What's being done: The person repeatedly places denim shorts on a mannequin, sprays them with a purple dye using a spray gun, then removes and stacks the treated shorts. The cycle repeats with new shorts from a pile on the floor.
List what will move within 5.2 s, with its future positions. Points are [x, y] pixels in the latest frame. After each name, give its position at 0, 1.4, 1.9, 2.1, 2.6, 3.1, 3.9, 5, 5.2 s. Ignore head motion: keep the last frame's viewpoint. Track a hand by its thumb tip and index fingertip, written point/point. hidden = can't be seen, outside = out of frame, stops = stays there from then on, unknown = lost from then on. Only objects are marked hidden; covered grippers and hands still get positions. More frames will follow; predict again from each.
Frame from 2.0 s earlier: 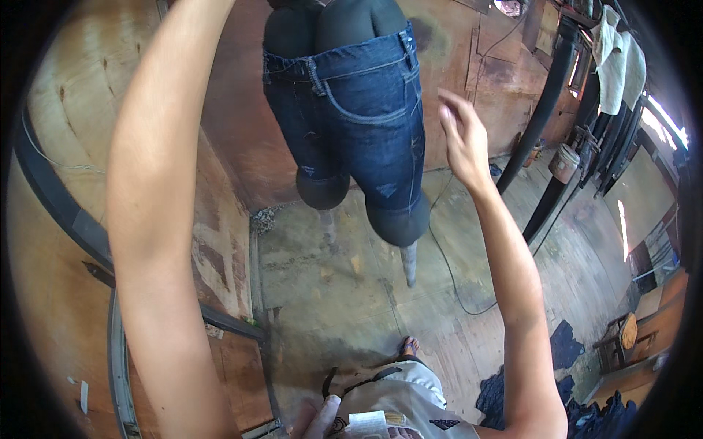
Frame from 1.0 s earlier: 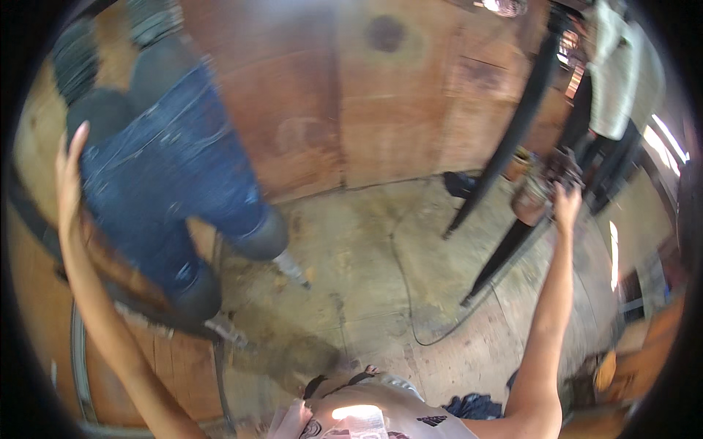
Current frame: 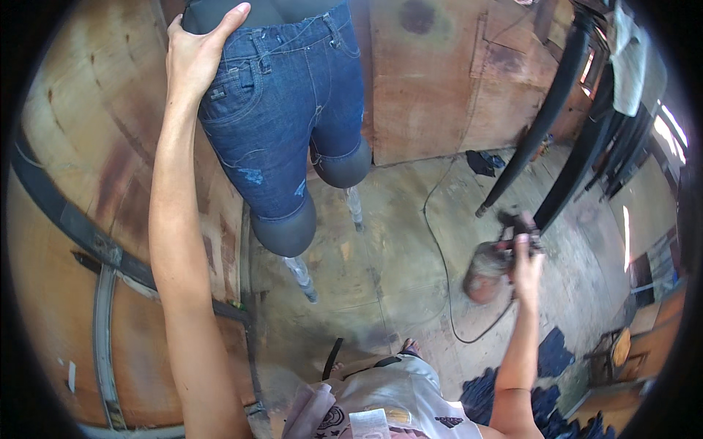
blue denim shorts: [286, 104] [307, 96] [302, 94] [297, 98] [284, 104] [291, 88] [294, 80] [300, 88] [286, 84]
inflatable mannequin legs: [297, 126] [314, 121] [311, 121] [305, 124] [288, 136] [296, 107] [299, 106] [304, 116] [294, 112]
spray gun with canister: [497, 255] [463, 231] [385, 272] [360, 276] [329, 274] [356, 313] [448, 204] [447, 260] [431, 196]
left hand: [252, 12]/[199, 15] outside/[229, 2] outside outside outside [235, 5]/[223, 1] outside/[190, 2] outside/[222, 9] [214, 0]/[211, 6]
right hand: [520, 235]/[522, 219] [474, 227]/[484, 190] [410, 282]/[430, 222] [383, 266]/[398, 216] [354, 284]/[385, 223] [370, 292]/[383, 255] [440, 211]/[460, 160] [429, 233]/[436, 194] [430, 211]/[448, 160]

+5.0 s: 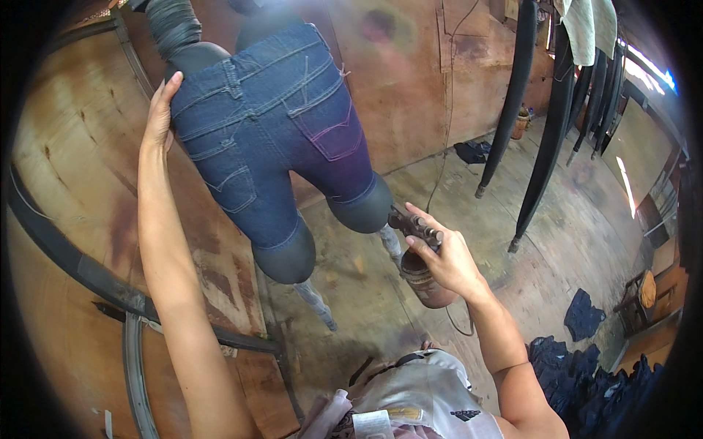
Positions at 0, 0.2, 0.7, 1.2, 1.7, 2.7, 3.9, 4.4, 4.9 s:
blue denim shorts: [272, 132] [260, 131] [258, 131] [257, 133] [264, 141] [255, 130] [253, 110] [292, 87] [372, 50]
inflatable mannequin legs: [282, 156] [272, 155] [269, 156] [270, 161] [273, 170] [265, 158] [260, 129] [314, 111] [387, 70]
spray gun with canister: [423, 258] [389, 210] [373, 271] [344, 290] [341, 297] [362, 193] [415, 271] [537, 155] [544, 96]
left hand: [176, 69]/[187, 72] [178, 72]/[177, 73] [193, 72]/[170, 77] [204, 69]/[173, 77] [227, 58]/[165, 82] [175, 73]/[170, 70] [168, 9]/[153, 0] outside outside
right hand: [411, 237]/[410, 200] [399, 220]/[406, 171] [364, 251]/[363, 213] [334, 269]/[332, 226] [341, 291]/[342, 244] [396, 176]/[397, 110] [412, 255]/[410, 224] [536, 149]/[542, 132] [551, 81]/[550, 85]

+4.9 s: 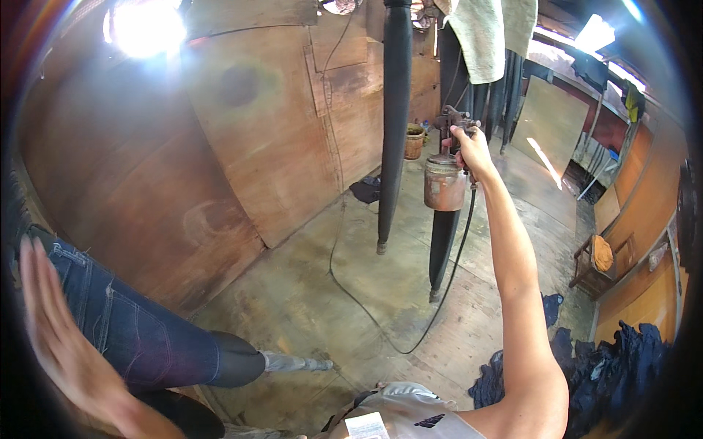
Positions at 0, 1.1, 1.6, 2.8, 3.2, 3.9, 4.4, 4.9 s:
blue denim shorts: [126, 329] [137, 301] [152, 298] [140, 308] [141, 311] [143, 285] [154, 268] [159, 268]
inflatable mannequin legs: [159, 353] [152, 332] [160, 339] [152, 364] [142, 363] [140, 357] stops
spray gun with canister: [447, 162] [452, 185] stops
right hand: [454, 126]/[453, 131] [270, 359]/[268, 329] [223, 370]/[223, 334] [227, 364]/[220, 329] [228, 366]/[217, 330] [225, 315]/[229, 330] [235, 306]/[241, 317] [237, 309]/[241, 317]

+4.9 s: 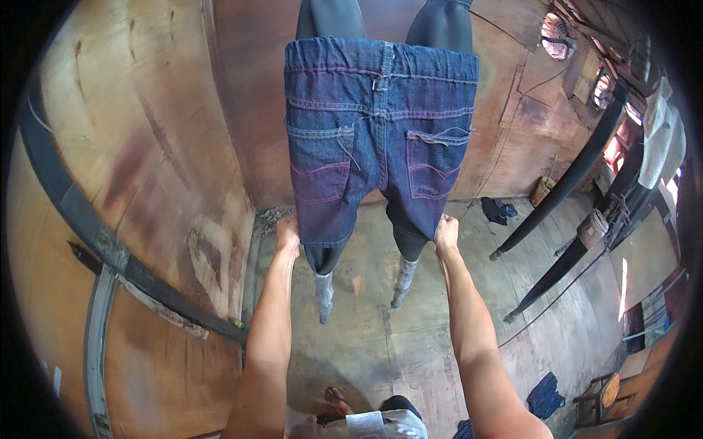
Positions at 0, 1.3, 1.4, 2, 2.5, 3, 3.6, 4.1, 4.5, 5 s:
blue denim shorts: [379, 132] [382, 430] outside outside outside stops
left hand: [298, 212]/[308, 217] outside outside outside outside [335, 424]/[335, 425] outside outside unknown
right hand: [437, 207]/[429, 216] [402, 436]/outside outside outside outside outside unknown

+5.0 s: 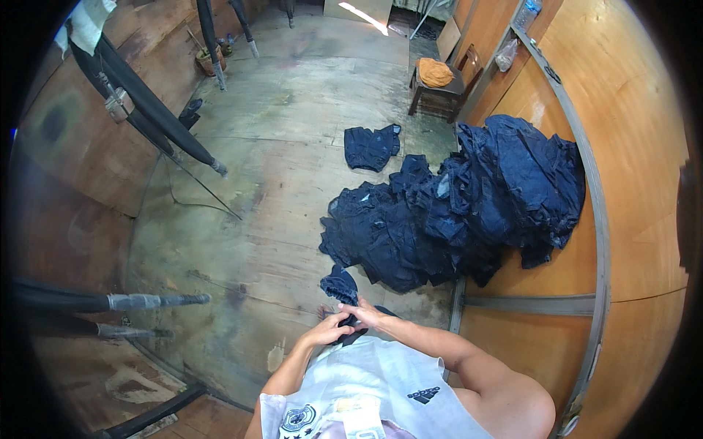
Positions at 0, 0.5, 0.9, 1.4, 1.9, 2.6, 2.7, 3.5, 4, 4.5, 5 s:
dark denim shorts: [341, 291] [362, 110] [365, 144] stops
dark denim shorts: hidden hidden [528, 179] [534, 184] [409, 252] [239, 347] [207, 350] [215, 366] [188, 351] [175, 335] [187, 357]
left hand: [353, 327]/[351, 311] [279, 314]/[276, 315] [311, 330]/[311, 336] [367, 265]/[366, 258] [428, 263]/[419, 248] [191, 372]/[197, 364] [166, 380]/[179, 377] [196, 388]/[203, 389] [190, 378]/[197, 377] [165, 361]/[168, 359] [185, 372]/[187, 372]
right hand: [342, 301]/[351, 297] [399, 180]/[404, 175] [471, 280]/[472, 277] [540, 216]/[543, 219] [435, 255]/[437, 249] [220, 309]/[216, 300] [192, 300]/[197, 302] [214, 332]/[213, 329] [166, 324]/[168, 318] [166, 303]/[166, 296] [170, 341]/[175, 337]

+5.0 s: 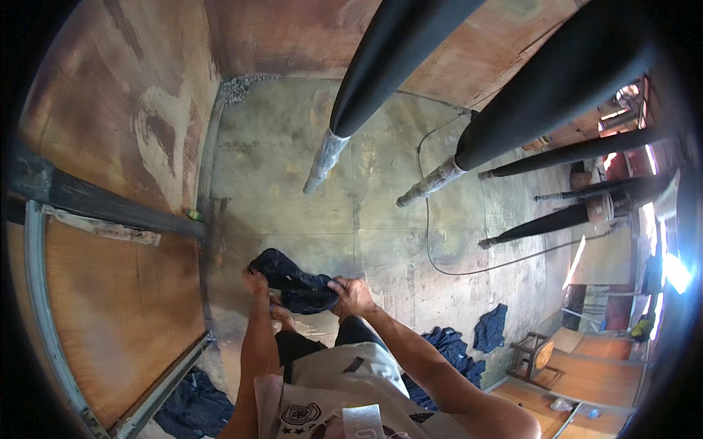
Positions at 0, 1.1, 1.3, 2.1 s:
dark denim shorts: [294, 283] [332, 262] [284, 253] [293, 237]
left hand: [254, 264]/[252, 262] [306, 254]/[304, 262] [253, 249]/[255, 254] [260, 227]/[263, 234]
right hand: [333, 285]/[337, 283] [364, 230]/[363, 228] [323, 219]/[323, 217] [321, 212]/[318, 215]

